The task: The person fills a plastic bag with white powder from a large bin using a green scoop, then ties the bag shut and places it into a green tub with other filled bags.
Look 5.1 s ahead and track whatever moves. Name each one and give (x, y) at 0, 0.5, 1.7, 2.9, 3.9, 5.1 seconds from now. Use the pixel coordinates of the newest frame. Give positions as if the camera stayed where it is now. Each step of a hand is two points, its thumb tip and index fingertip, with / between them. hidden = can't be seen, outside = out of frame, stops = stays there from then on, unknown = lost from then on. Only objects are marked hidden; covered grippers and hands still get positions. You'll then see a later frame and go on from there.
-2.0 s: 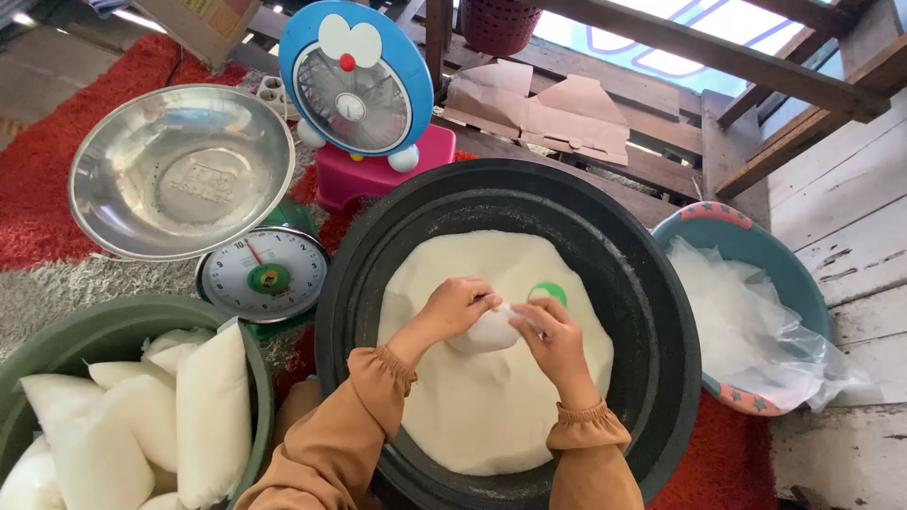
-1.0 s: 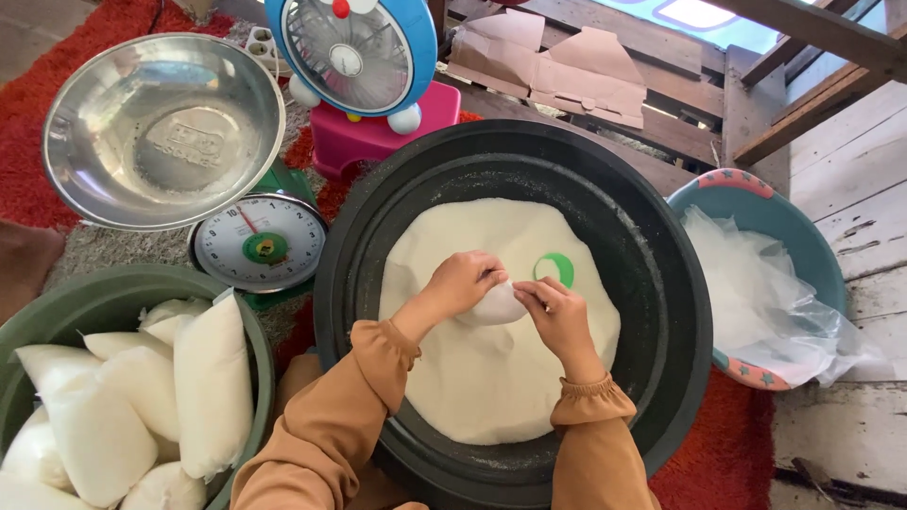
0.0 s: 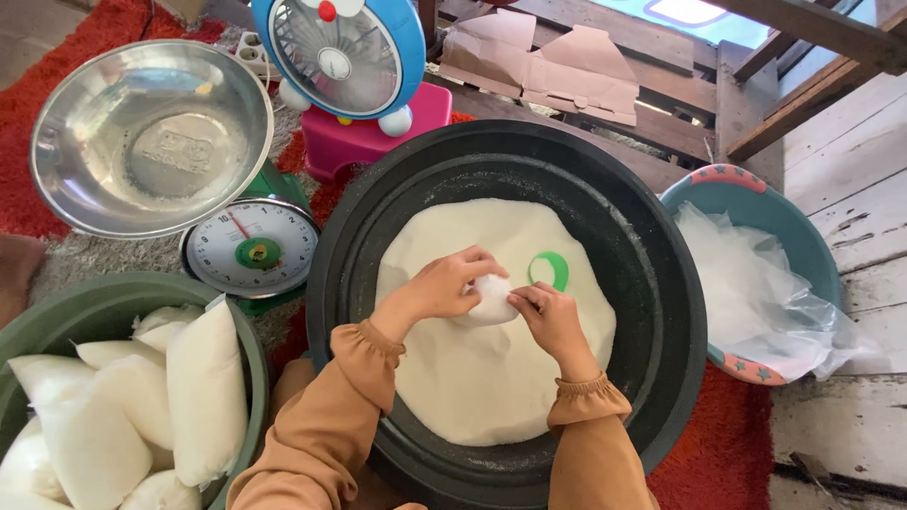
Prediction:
plastic bag full of white powder: (489, 302) (486, 305) (489, 314) (491, 323) (492, 324) (494, 311)
left hand: (477, 294)/(501, 276) (476, 285)/(479, 284) (486, 291)/(491, 301) (503, 309)/(495, 287) (500, 297)/(500, 285) (486, 296)/(476, 295)
right hand: (510, 299)/(509, 300) (503, 313)/(503, 285) (520, 291)/(513, 307) (503, 312)/(496, 307) (509, 297)/(508, 295) (526, 287)/(523, 281)

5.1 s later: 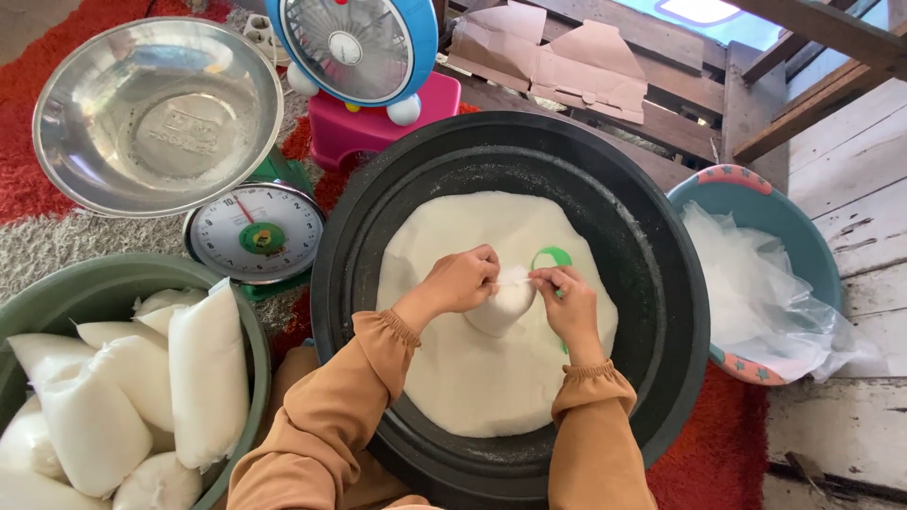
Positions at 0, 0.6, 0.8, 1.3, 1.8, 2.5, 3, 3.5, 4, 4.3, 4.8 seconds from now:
left hand: (493, 290)/(483, 289) (504, 293)/(489, 286) (507, 292)/(491, 294) (501, 302)/(486, 307) (507, 300)/(491, 308) (510, 301)/(495, 303) (517, 280)/(507, 289) (514, 273)/(520, 260) (509, 299)/(529, 253) (510, 294)/(523, 259) (509, 288)/(509, 269)

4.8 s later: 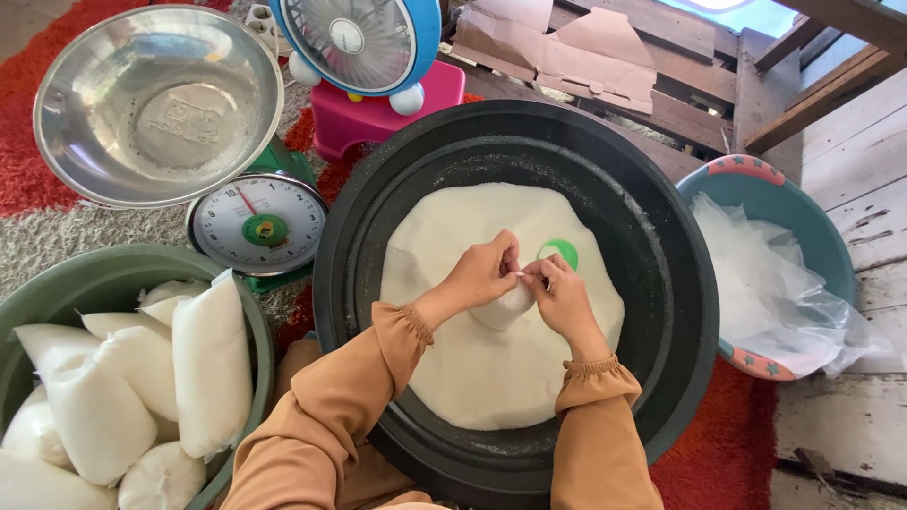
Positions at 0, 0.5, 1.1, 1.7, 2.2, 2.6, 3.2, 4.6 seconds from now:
plastic bag full of white powder: (505, 306) (504, 306) (506, 304) (509, 300) (508, 290) (537, 281) (474, 223) (509, 240)
left hand: (513, 281)/(513, 261) (521, 287)/(525, 276) (514, 287)/(509, 284) (501, 299)/(505, 279) (477, 331)/(503, 250) (528, 328)/(540, 237) (464, 190)/(432, 189) (521, 245)/(475, 212)
right hand: (524, 279)/(522, 276) (533, 282)/(526, 279) (533, 280)/(537, 263) (531, 279)/(535, 256) (488, 326)/(523, 242) (532, 291)/(568, 239) (543, 263)/(540, 256) (564, 260)/(533, 249)

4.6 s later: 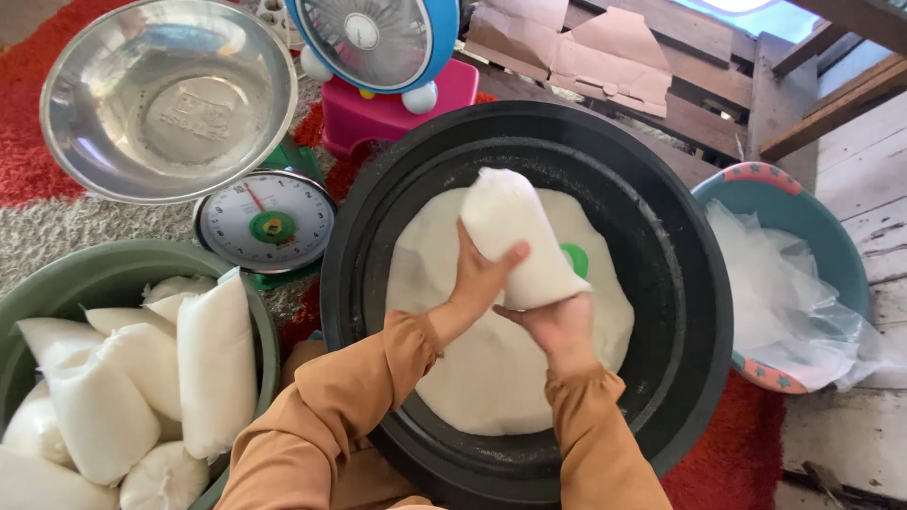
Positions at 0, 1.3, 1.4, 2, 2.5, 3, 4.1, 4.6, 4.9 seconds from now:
plastic bag full of white powder: (519, 241) (538, 261) (534, 256) (327, 342) outside (43, 295) (86, 312) stops
clear plastic bag: hidden hidden hidden hidden hidden hidden (824, 341) (840, 331) (840, 283)
left hand: (532, 246)/(485, 212) (556, 311)/(521, 224) (552, 303)/(515, 220) (419, 336)/(349, 244) (8, 326)/outside (109, 301)/(91, 237) (499, 318)/(502, 303) (507, 322)/(506, 308) (518, 309)/(522, 293)
right hand: (574, 262)/(543, 250) (608, 250)/(581, 263) (577, 273)/(574, 289) (561, 274)/(574, 266) (542, 283)/(547, 270) (540, 286)/(544, 270) (766, 355)/(805, 363) (877, 342)/(877, 344) outside

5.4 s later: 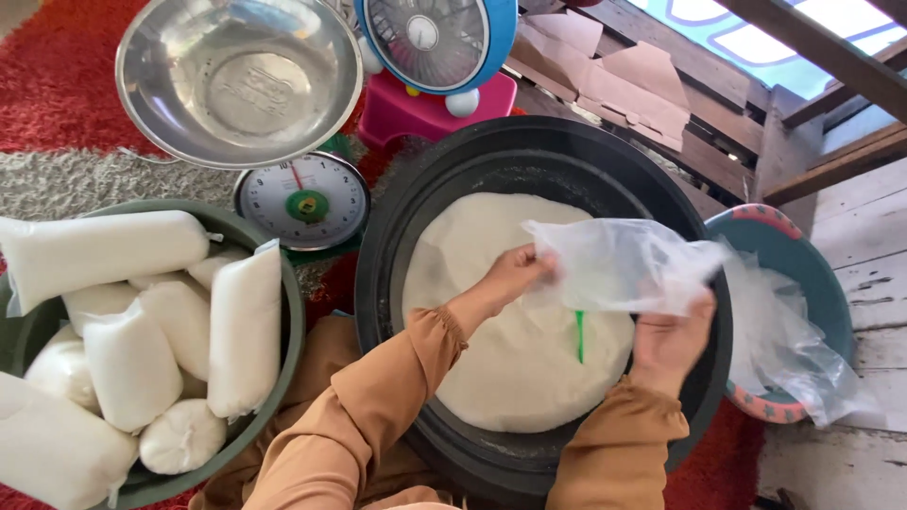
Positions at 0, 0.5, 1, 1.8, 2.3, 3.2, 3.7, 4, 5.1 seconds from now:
green plastic scoop: (580, 315) (580, 315) (580, 315) (563, 296) (589, 262) (516, 258) (543, 286) (504, 331) (560, 305)
clear plastic bag: (624, 266) (552, 244) (537, 252) (516, 204) (507, 205) (485, 198) (494, 234) (475, 241) (497, 257)
left hand: (552, 259)/(557, 258) (556, 280)/(545, 273) (520, 239)/(530, 238) (495, 211)/(511, 191) (482, 217)/(509, 189) (466, 211)/(493, 181) (503, 255)/(531, 218) (498, 263)/(524, 231) (527, 315)/(564, 277)
right hand: (707, 293)/(697, 282) (545, 274)/(550, 279) (563, 298)/(567, 284) (549, 318)/(569, 340) (590, 298)/(607, 291) (519, 274)/(514, 259) (565, 319)/(567, 308) (513, 345)/(508, 338) (586, 329)/(576, 326)

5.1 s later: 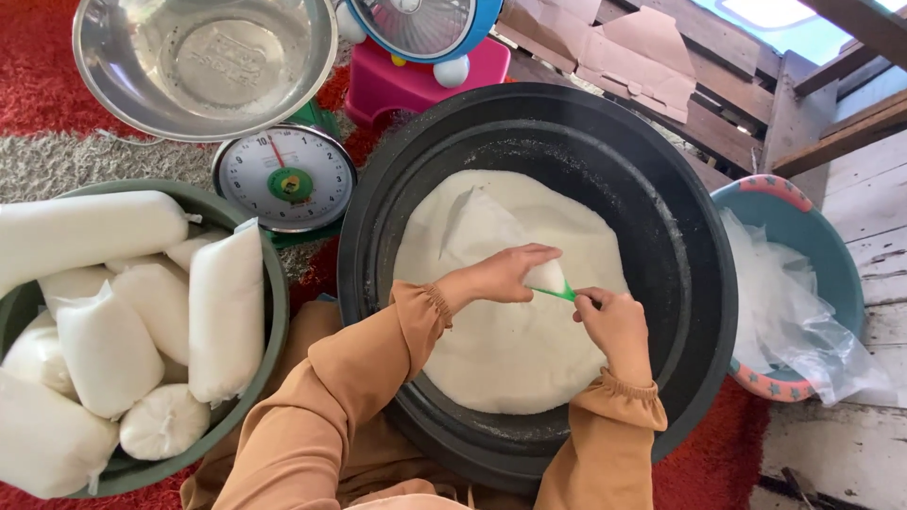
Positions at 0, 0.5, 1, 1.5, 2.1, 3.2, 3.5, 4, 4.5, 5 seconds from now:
green plastic scoop: (548, 282) (545, 277) (542, 260) (591, 261) (479, 328) (587, 226) (579, 225) (570, 226) stops
clear plastic bag: (489, 234) (485, 239) (512, 246) (517, 232) (528, 244) (533, 244) stops
left hand: (520, 294)/(559, 253) (526, 288)/(563, 243) (516, 270)/(546, 229) (506, 247)/(520, 196) (509, 254)/(546, 227) (523, 255)/(541, 204) stops
right hand: (583, 306)/(572, 303) (569, 303)/(565, 295) (569, 298)/(568, 279) (628, 309)/(628, 293) (506, 335)/(500, 332) (613, 287)/(612, 264) (601, 287)/(603, 262) (595, 285)/(596, 263) stops

